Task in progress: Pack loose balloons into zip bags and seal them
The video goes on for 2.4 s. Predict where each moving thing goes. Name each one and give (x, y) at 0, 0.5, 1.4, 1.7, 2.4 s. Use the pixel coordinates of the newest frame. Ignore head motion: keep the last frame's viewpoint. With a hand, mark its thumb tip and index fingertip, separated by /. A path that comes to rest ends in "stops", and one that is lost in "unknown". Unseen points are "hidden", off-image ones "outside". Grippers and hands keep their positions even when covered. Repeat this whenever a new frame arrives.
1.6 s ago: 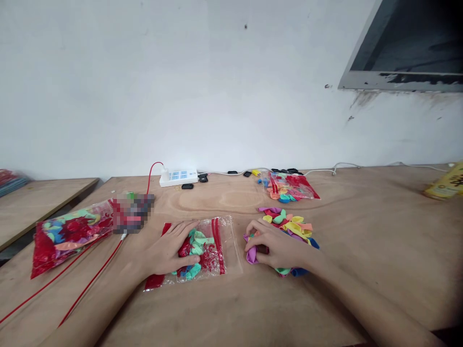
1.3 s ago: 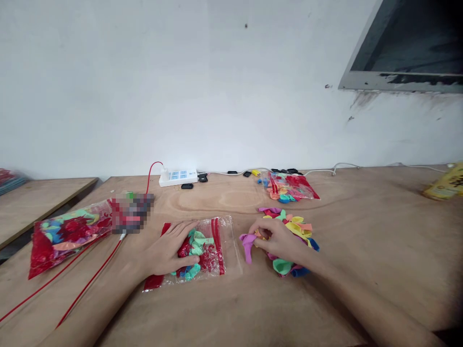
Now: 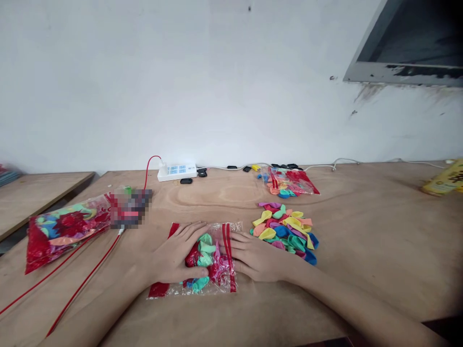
clear zip bag with red print: (201, 260) (197, 249) stops
purple balloon: (219, 265) (213, 253) stops
pair of yellow balloons: (264, 231) (264, 231) (258, 235) (261, 234) (255, 247)
left hand: (208, 275)/(213, 228) (201, 257)/(204, 219) (200, 256)/(203, 219) stops
right hand: (229, 265)/(215, 261) (262, 220)/(250, 216) (267, 238)/(268, 236) (272, 240)/(270, 238) (267, 214)/(260, 212)

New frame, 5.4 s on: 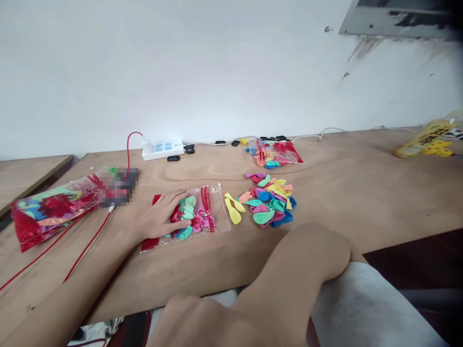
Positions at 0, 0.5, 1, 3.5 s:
clear zip bag with red print: (189, 215) (187, 215) (188, 216) (193, 205)
left hand: (189, 222)/(191, 194) (188, 223)/(189, 194) (189, 222)/(191, 194) (179, 228)/(185, 188)

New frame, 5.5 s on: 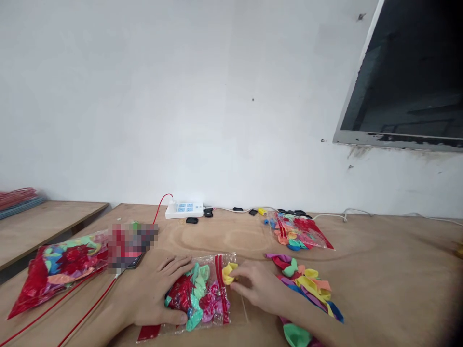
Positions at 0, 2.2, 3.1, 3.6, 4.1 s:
pair of yellow balloons: (229, 274) (196, 273) stops
mint green balloon: (290, 267) hidden (295, 248) (284, 256) (287, 254)
right hand: (231, 283)/(229, 283) (309, 273)/(311, 139) (293, 251)/(303, 256) (285, 250)/(288, 263) (285, 271)/(280, 264)

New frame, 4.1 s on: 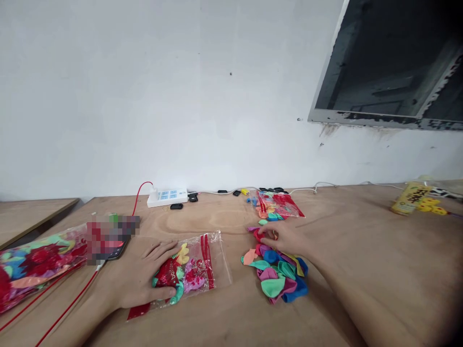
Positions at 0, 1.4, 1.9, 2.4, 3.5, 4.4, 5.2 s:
pink-red balloon: (258, 235) (252, 233) (203, 253) hidden (199, 262) stops
purple balloon: (252, 229) (252, 229) (252, 229) (252, 229) (252, 229) (258, 227) (229, 233)
right hand: (263, 240)/(260, 235) (257, 227)/(259, 234) (205, 269)/(203, 273) (187, 287)/(173, 287) (261, 244)/(260, 242) (270, 229)/(263, 228) (241, 231)/(233, 229)

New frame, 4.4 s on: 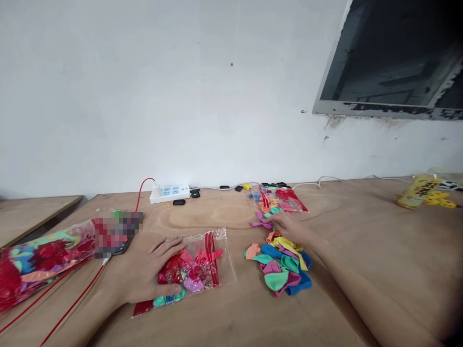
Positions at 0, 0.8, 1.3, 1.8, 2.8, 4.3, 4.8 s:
purple balloon: (261, 222) (232, 228) (210, 239) (189, 250) (199, 256) stops
peach balloon: hidden hidden (287, 234) (287, 234) (249, 217) (257, 224) (258, 228)
peach balloon: (252, 252) (252, 252) (252, 252) (252, 252) (252, 252) (257, 226) (258, 229)
right hand: (273, 224)/(266, 223) (244, 226)/(236, 224) unknown

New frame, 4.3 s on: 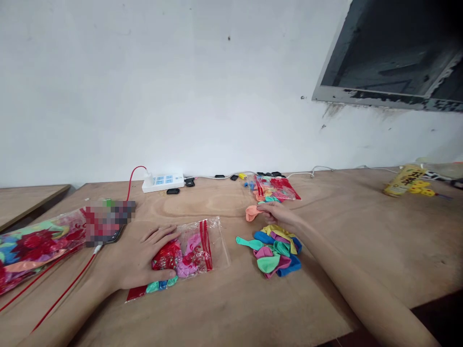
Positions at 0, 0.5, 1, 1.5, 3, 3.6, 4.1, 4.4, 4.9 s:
peach balloon: (252, 212) (253, 216) (252, 215) (252, 215) (247, 214) (242, 218) (214, 239) (209, 244) hidden
peach balloon: (251, 214) (252, 217) (252, 216) (252, 216) (247, 216) (242, 221) (213, 242) (208, 246) hidden
right hand: (255, 207)/(267, 213) (256, 209)/(262, 213) (269, 209)/(266, 209) (266, 214)/(262, 215) (248, 217)/(247, 218) (240, 209)/(243, 216) (212, 247)/(212, 251) (211, 258)/(208, 260) (193, 261)/(178, 255)

